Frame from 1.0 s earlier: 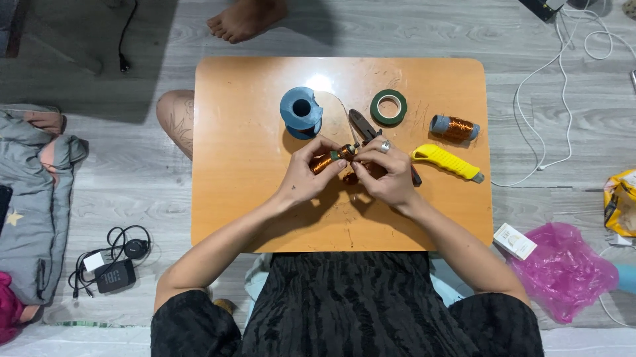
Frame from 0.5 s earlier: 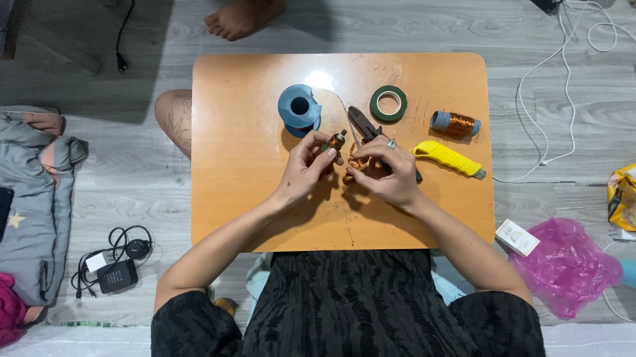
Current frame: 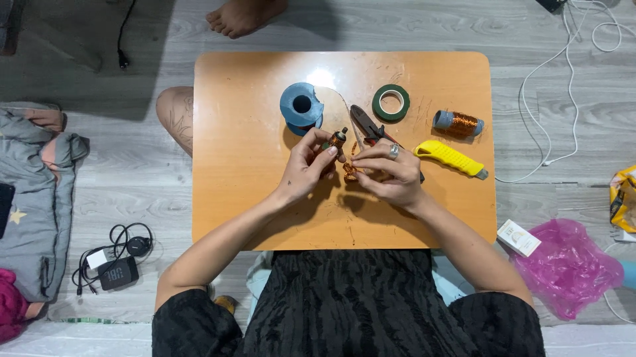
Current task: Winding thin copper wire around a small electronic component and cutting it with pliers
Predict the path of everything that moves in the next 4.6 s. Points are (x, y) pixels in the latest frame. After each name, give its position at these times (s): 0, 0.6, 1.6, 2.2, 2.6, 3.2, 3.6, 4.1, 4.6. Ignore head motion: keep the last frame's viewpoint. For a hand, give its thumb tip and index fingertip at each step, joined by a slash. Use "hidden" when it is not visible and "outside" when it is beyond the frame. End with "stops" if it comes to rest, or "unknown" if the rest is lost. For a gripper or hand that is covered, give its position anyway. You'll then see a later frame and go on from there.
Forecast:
small loose coil of copper wire: (350, 168) (354, 163) (352, 166) (346, 168) (359, 153) (357, 159) (357, 162) (371, 157) (375, 152)
left hand: (332, 147)/(337, 141) (340, 154)/(339, 144) (344, 155)/(342, 146) (332, 149)/(331, 143) (337, 155)/(337, 149) (336, 153)/(334, 147) (335, 152)/(333, 147) (341, 159)/(337, 151) (339, 157)/(336, 150)
right hand: (354, 167)/(354, 165) (354, 160)/(360, 154) (338, 169)/(354, 159) (350, 167)/(352, 169) (364, 157)/(370, 154) (355, 174)/(348, 149) (350, 167)/(352, 157) (378, 142)/(382, 145) (380, 139)/(384, 133)

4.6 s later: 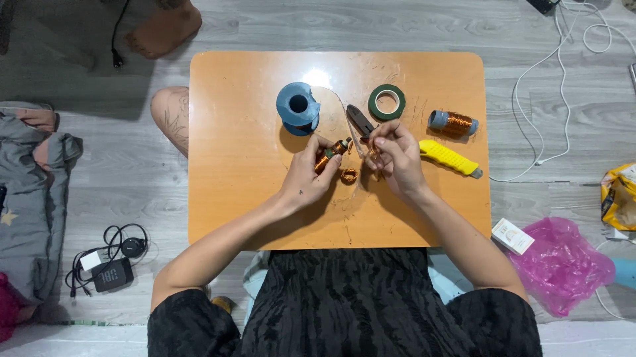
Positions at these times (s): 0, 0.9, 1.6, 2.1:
small loose coil of copper wire: (373, 152) (367, 153) (370, 135) (354, 141)
right hand: (378, 139)/(381, 133) (359, 166)/(365, 156) (371, 137)/(373, 136) (362, 149)/(356, 147)

